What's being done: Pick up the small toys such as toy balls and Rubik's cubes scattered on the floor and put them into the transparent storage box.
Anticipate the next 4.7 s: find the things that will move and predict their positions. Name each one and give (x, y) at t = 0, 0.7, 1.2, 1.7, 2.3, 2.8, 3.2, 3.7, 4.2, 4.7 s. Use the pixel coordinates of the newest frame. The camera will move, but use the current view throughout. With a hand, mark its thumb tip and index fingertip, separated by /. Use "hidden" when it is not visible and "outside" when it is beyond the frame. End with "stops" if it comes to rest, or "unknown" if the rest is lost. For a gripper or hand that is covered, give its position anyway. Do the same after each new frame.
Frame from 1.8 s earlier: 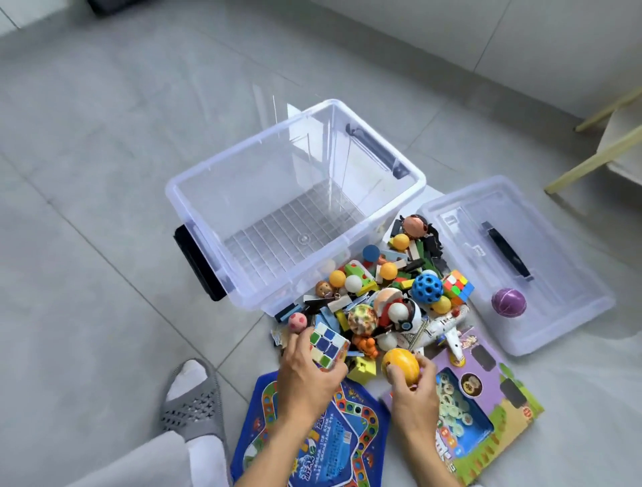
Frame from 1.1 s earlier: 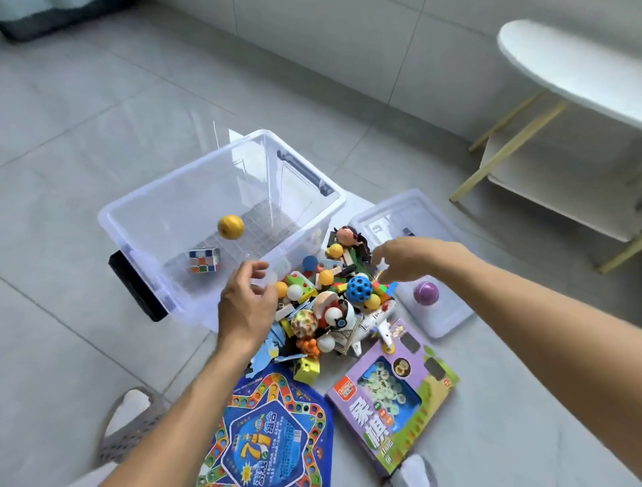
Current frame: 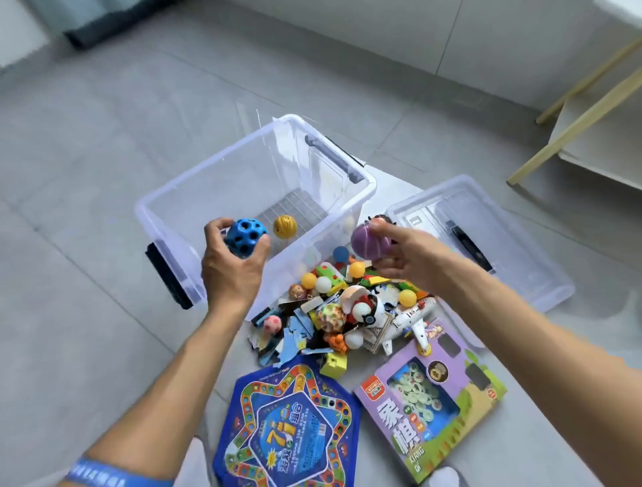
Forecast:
blue ball with holes: (245, 237) (298, 202) stops
purple mini basketball: (369, 241) (266, 215) stops
orange-and-cream patterned ball: (331, 317) (332, 320) (304, 322) (323, 354) (332, 303) (311, 314) (326, 306) (253, 220) stops
Poké Ball toy: (360, 306) (360, 306) (366, 306) (392, 326) (350, 275) stops
peach cartoon-face ball: (379, 226) (379, 226) (379, 226) (379, 226) (379, 226) (373, 234) (358, 256) (268, 233) stops
left hand: (266, 236)/(233, 223) (331, 332)/(327, 303) (319, 314)/(304, 309) (337, 328)/(332, 337) (335, 274)/(342, 281) (306, 273)/(317, 280) (309, 287)/(318, 278) (201, 277)/(214, 270) (295, 337)/(300, 332) (298, 327)/(288, 299)
right hand: (367, 230)/(366, 244) (375, 305)/(373, 290) (353, 312)/(361, 289) (398, 307)/(386, 319) (396, 248)/(400, 240) (376, 245)/(379, 226) (365, 248)/(349, 253) (312, 246)/(309, 243) (381, 329)/(381, 323) (351, 297)/(362, 269)

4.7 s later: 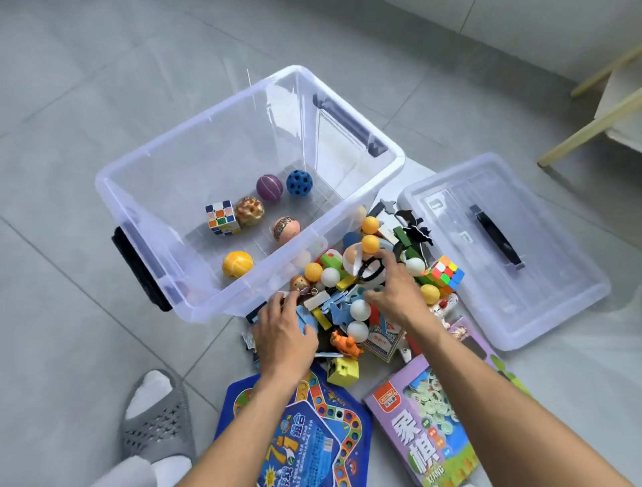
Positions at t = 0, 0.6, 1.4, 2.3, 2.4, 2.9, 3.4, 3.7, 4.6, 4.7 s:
Poké Ball toy: (365, 265) (352, 301) (337, 302) (243, 231) stops
bright stickerless Rubik's cube: (445, 275) (445, 275) (438, 262) (294, 225) stops
green and white toy: (332, 261) (332, 261) (332, 261) (332, 261) (333, 263) (338, 277) (314, 334) (229, 236) (219, 252) (219, 252)
orange and blue toy: hidden hidden (375, 247) (375, 247) (375, 247) (363, 263) (376, 314) (271, 267) stops
left hand: (303, 328)/(291, 295) (376, 305)/(367, 264) (342, 281)/(344, 275) (342, 275)/(346, 258) (339, 271)/(348, 252) (345, 278)/(333, 276) (310, 331)/(315, 329) (177, 235)/(212, 247) (282, 340)/(281, 306) (282, 340)/(277, 310)
right hand: (364, 293)/(377, 261) (356, 329)/(351, 321) (432, 258)/(448, 256) (404, 271)/(393, 262) (389, 265)/(377, 247) (365, 264)/(371, 258) (377, 298)/(356, 299) (354, 211)/(340, 222) (327, 373)/(347, 362) (334, 376)/(348, 363)

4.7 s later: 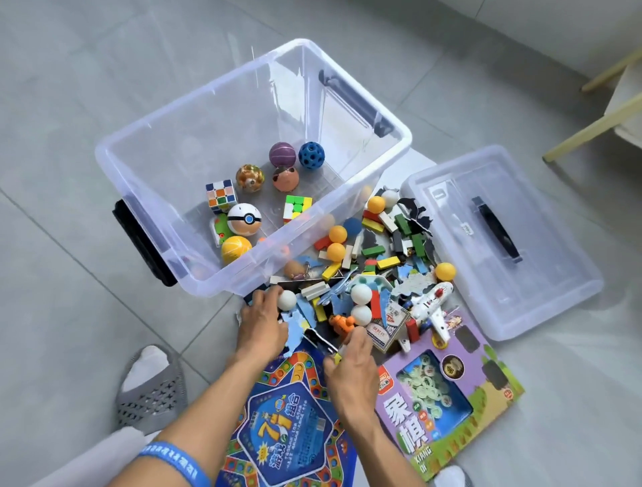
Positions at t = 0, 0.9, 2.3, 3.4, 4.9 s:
small pink soccer ball: hidden (211, 213) (318, 236) stops
yellow puzzle cube: (338, 357) (276, 207) stops
white ping-pong balls: (361, 304) (361, 304) (430, 277) (442, 268) hidden
yellow ping-pong ball: (445, 271) hidden hidden (432, 261) hidden
left hand: (281, 319)/(277, 290) (181, 227)/(177, 209) (343, 265)/(336, 242) (346, 259)/(349, 242) (354, 251)/(354, 218)
right hand: (331, 357)/(346, 345) (372, 197)/(366, 196) (433, 261)/(435, 258) (427, 255)/(437, 252) (378, 211)/(390, 183)

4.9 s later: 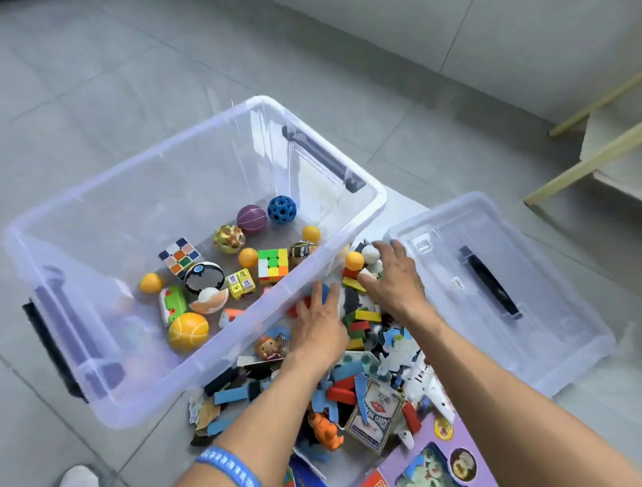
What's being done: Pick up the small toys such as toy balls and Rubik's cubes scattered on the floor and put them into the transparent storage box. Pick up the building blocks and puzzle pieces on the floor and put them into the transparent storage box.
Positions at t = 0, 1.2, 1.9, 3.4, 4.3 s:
orange ping-pong ball: (354, 261) (349, 445) outside hidden hidden
small plain blue ball: (320, 295) hidden outside hidden hidden
small doll figure: (269, 346) hidden outside hidden hidden
orange toy tiger: (325, 430) (324, 424) (321, 427) (275, 248) (275, 248)
playing card box: (374, 415) (374, 415) (374, 415) (375, 408) (215, 224)
white and yellow toy airplane: (425, 384) (425, 384) (425, 384) (424, 376) (270, 245)
left hand: (333, 322)/(333, 282) (274, 386)/(267, 372) outside (396, 444)/(362, 378) (184, 264)/(142, 236)
right hand: (358, 274)/(370, 240) (330, 440)/(328, 429) (304, 485)/(296, 471) (430, 421)/(409, 369) (303, 265)/(294, 297)

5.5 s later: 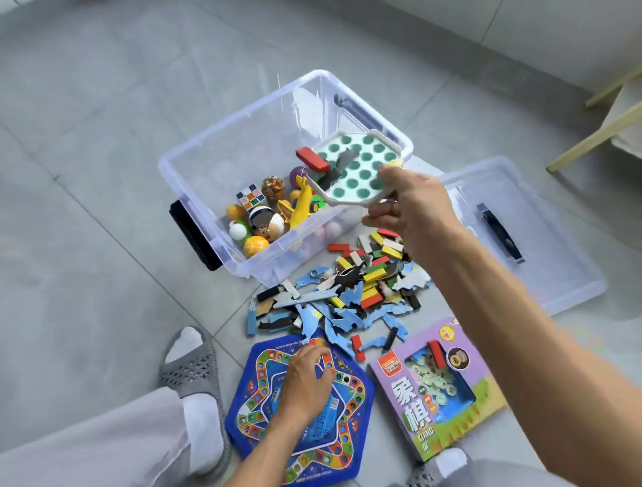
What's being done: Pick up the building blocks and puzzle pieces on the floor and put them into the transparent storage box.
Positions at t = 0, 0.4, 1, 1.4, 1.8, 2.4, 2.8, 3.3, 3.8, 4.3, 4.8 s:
mint tray with round holes: (354, 168) (285, 172) stops
bunch of blue and black puzzle pieces: (311, 309) (311, 309) (308, 310) (323, 302) (335, 305) (291, 185) (234, 205) stops
bunch of white, yellow and blue blocks: hidden hidden hidden hidden hidden hidden (288, 303) (305, 303) (304, 302) (303, 308) (296, 314)
bunch of red, green and black blocks: hidden hidden hidden hidden hidden (340, 356) (340, 356) (347, 346) (348, 329) (320, 324) (341, 304)
left hand: (328, 363)/(331, 346) (296, 347)/(292, 327) (290, 306)/(250, 294) (329, 317)/(297, 298) (328, 310)/(325, 309) (260, 175)/(261, 178) (249, 249)/(256, 250) (313, 317)/(307, 303) (305, 309)/(304, 302) (308, 299)/(299, 302) (302, 312)/(295, 315)
right hand: (378, 169)/(370, 182) (357, 245)/(350, 246) (325, 340)/(344, 303) (335, 327)/(338, 300) (345, 310)/(352, 300) (296, 164)/(296, 174) (343, 232)/(336, 231) (353, 360)/(353, 357) (348, 340)/(356, 341) (322, 326)/(323, 322) (337, 310)/(335, 304)

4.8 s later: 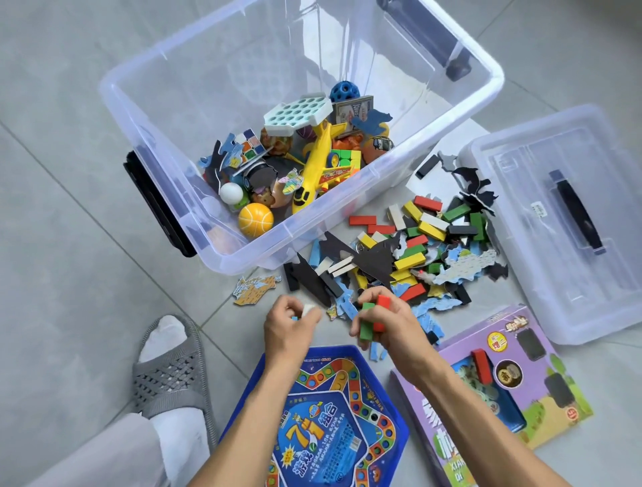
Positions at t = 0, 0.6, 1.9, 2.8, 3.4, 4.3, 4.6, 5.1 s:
bunch of white, yellow and blue blocks: (307, 312) (292, 287) (319, 282) (325, 290) (343, 296) (382, 309) (333, 256) hidden
bunch of red, green and black blocks: (374, 316) (340, 268) (379, 299) (412, 334) (432, 296) (436, 317) (411, 203) (284, 198)
left hand: (313, 308)/(304, 311) (301, 292)/(290, 287) (318, 281)/(320, 273) (328, 301)/(322, 289) (404, 278)/(411, 254) (371, 281)/(386, 284) (307, 186)/(342, 198) (411, 335)/(422, 338)
right hand: (362, 314)/(359, 305) (361, 280)/(340, 265) (363, 296)/(368, 293) (398, 308)/(400, 301) (411, 290)/(425, 284) (426, 301)/(433, 289) (416, 157)/(401, 177) (545, 342)/(521, 338)

